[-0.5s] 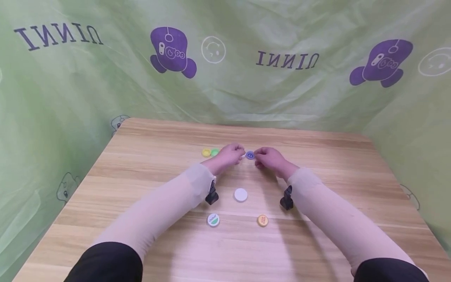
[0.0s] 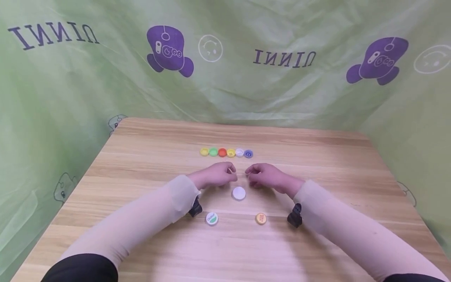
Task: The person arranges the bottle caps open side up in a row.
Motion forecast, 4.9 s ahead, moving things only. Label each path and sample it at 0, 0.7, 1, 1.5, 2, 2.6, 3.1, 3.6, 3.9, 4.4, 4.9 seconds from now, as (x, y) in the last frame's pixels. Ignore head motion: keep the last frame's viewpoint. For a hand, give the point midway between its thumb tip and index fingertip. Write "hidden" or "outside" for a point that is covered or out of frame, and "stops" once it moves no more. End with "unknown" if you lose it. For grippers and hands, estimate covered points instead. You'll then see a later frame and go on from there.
large plain white bottle cap: (239, 193) (240, 193) (241, 192) (241, 183) (247, 165) (248, 157) (250, 154) (255, 150) (258, 147) (263, 154) (261, 156)
left hand: (237, 176) (236, 190) (239, 191) (239, 184) (244, 164) (245, 155) (247, 152) (254, 147) (256, 145) (264, 151) (264, 153)
right hand: (248, 177) (245, 197) (244, 198) (245, 185) (252, 168) (253, 159) (255, 153) (263, 148) (266, 147) (268, 153) (265, 153)

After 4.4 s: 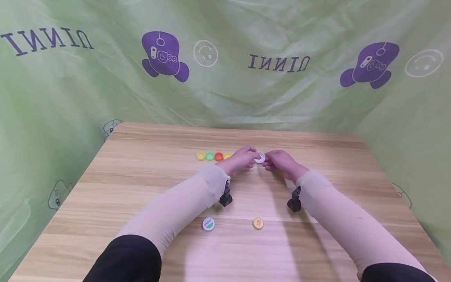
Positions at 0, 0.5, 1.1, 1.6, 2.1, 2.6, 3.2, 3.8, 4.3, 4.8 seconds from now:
white bottle cap with green logo: (208, 224) (208, 224) (208, 224) (208, 224) (208, 224) (208, 224) (208, 224) (211, 225) (218, 208) (224, 181)
left hand: (260, 155) (260, 157) (248, 148) (231, 173) (211, 191) (203, 206) (208, 209) (209, 219) (215, 206) (222, 181)
right hand: (264, 157) (261, 157) (261, 156) (247, 171) (223, 209) (218, 217) (216, 221) (215, 231) (220, 215) (227, 185)

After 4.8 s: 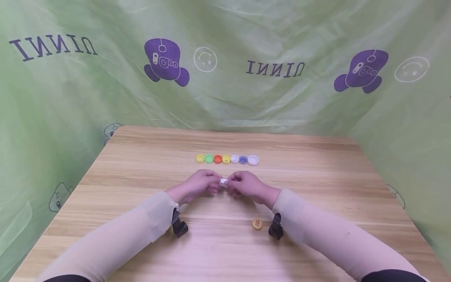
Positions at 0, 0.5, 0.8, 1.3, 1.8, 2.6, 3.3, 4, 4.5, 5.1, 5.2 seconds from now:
white bottle cap with green logo: (223, 182) (234, 167) (238, 164) (249, 158) (254, 155) (264, 158) stops
left hand: (221, 181) (231, 166) (238, 160) (249, 154) (252, 147) (270, 151) (267, 151) (260, 184) (252, 208) (253, 222) (253, 222)
right hand: (226, 185) (236, 167) (242, 162) (253, 154) (265, 145) (270, 149) (268, 152) (264, 177) (263, 213) (261, 230) (259, 230)

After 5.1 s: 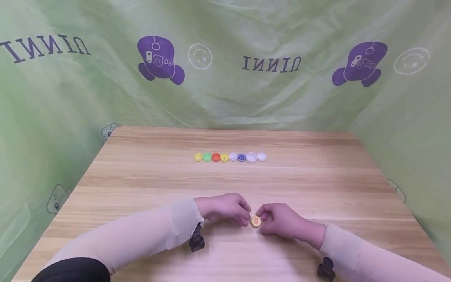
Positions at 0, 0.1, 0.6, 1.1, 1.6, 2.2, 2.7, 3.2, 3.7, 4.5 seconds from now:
orange bottle cap: (256, 222) (255, 221) (251, 208) (255, 187) (260, 185) (261, 177) (264, 169) (266, 162) (267, 159) (274, 155)
left hand: (251, 220) (251, 220) (250, 206) (255, 186) (258, 182) (259, 176) (264, 169) (263, 163) (265, 155) (269, 150)
right hand: (259, 228) (258, 228) (254, 211) (258, 188) (260, 182) (265, 177) (264, 168) (269, 161) (272, 157) (277, 155)

